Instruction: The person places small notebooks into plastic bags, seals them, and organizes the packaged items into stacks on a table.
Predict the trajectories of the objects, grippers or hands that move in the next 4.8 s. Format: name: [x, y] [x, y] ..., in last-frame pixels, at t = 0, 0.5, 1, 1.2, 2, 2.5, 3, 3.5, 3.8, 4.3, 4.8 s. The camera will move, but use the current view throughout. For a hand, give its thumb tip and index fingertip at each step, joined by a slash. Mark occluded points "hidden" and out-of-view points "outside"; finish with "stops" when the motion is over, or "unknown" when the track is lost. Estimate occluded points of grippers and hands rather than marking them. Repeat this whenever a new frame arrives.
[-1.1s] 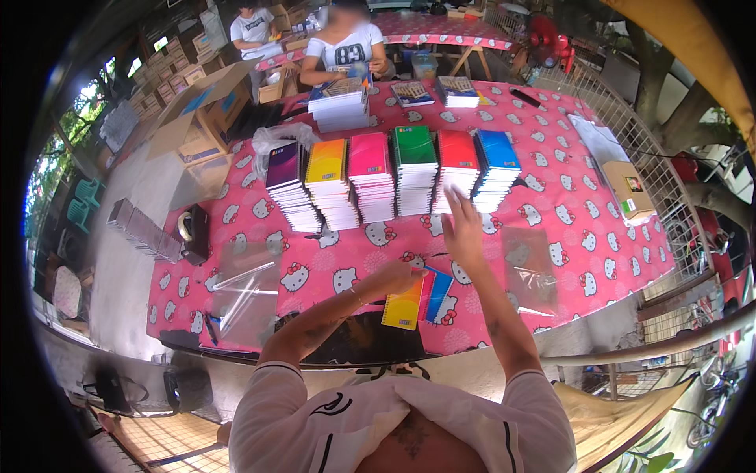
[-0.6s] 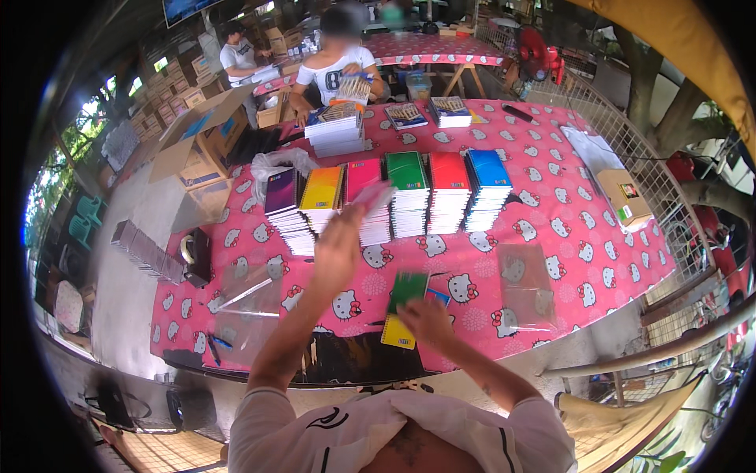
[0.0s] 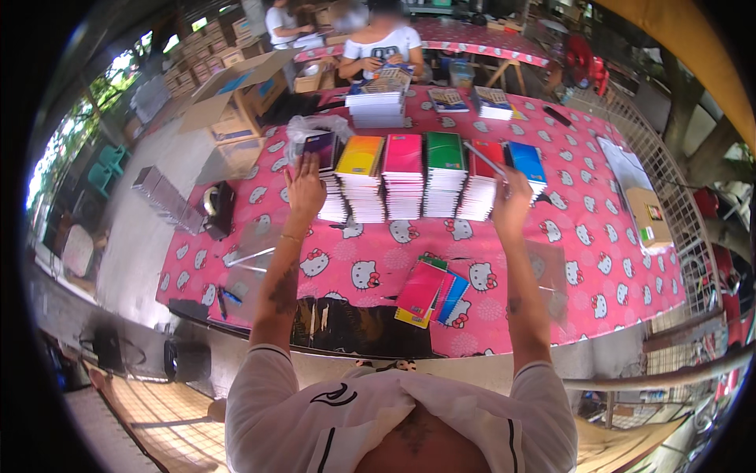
bundle of small colored spiral notebooks: [432, 296] [432, 296] [434, 294] [430, 293] [434, 293] [427, 295] [378, 307] [367, 301] [370, 301] [363, 300] [370, 305]
red notebook: [486, 160] [433, 296] hidden hidden hidden hidden hidden hidden hidden hidden hidden
purple notebook: [319, 151] [408, 284] hidden hidden hidden hidden hidden hidden hidden hidden hidden
left hand: [322, 175]/[320, 150] [424, 248]/[408, 248] [437, 285]/[430, 279] [430, 282]/[418, 270] [424, 317]/[431, 304] [410, 300]/[411, 284] [374, 325]/[373, 285] [372, 321]/[367, 281] [364, 313]/[354, 264] [357, 316]/[349, 275] [368, 323]/[363, 285]
right hand: [503, 185]/[503, 172] [466, 285]/[470, 272] [439, 284]/[467, 276] [444, 275]/[475, 261] [467, 296]/[464, 278] [434, 286]/[433, 286] [386, 322]/[412, 285] [358, 313]/[385, 281] [360, 317]/[383, 286] [354, 319]/[375, 287] [363, 319]/[376, 289]

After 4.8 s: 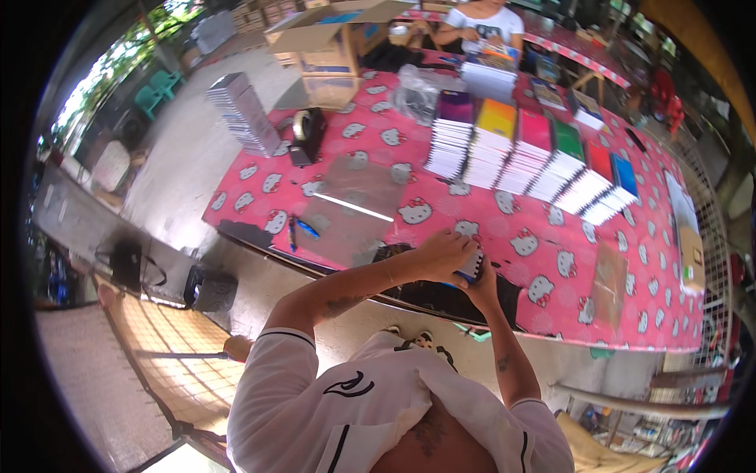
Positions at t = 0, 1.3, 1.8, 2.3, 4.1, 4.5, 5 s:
bundle of small colored spiral notebooks: [469, 266] [373, 199] [375, 197] [375, 197] [372, 194] [373, 196] [361, 193]
clear plastic bag: [352, 210] [352, 210] [349, 218] [346, 203] [350, 189] [352, 191] [342, 191]
left hand: [462, 284]/[467, 244] [372, 185]/[356, 194] [334, 227]/[333, 216] [344, 180]/[342, 179] [366, 199]/[369, 194] [367, 201]/[369, 200] [362, 205]/[366, 200]
right hand: [451, 280]/[469, 252] [384, 242]/[408, 220] [391, 243]/[396, 233] [374, 217]/[383, 205] [343, 221]/[353, 199] [343, 221]/[354, 198] [370, 205]/[373, 185]

